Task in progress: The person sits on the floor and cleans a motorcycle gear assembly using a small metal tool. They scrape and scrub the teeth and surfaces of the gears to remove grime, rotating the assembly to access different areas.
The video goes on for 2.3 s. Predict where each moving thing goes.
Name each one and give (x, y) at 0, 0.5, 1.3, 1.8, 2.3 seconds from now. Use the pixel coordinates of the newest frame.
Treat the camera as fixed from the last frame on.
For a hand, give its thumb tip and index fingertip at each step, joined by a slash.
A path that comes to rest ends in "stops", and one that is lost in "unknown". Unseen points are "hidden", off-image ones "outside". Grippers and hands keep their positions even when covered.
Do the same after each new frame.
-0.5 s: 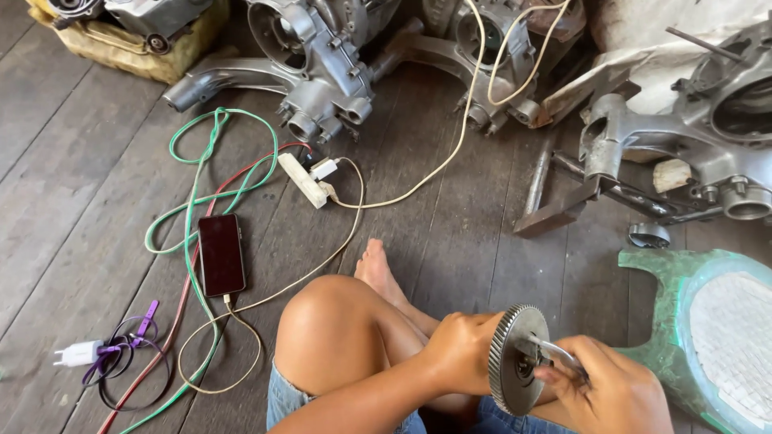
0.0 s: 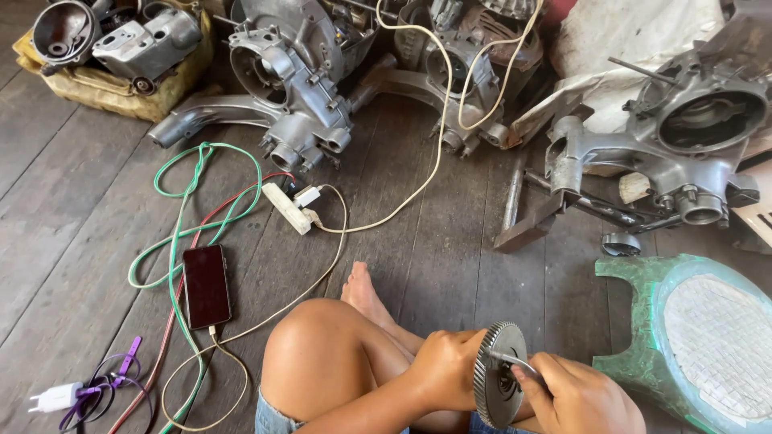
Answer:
small metal scraping tool: (516, 362) (519, 373) (518, 369) (542, 381) (550, 394)
right hand: (524, 377)/(538, 379) (528, 387)/(541, 378) (522, 385)/(537, 389) (512, 375)/(541, 386) (548, 398)/(542, 366)

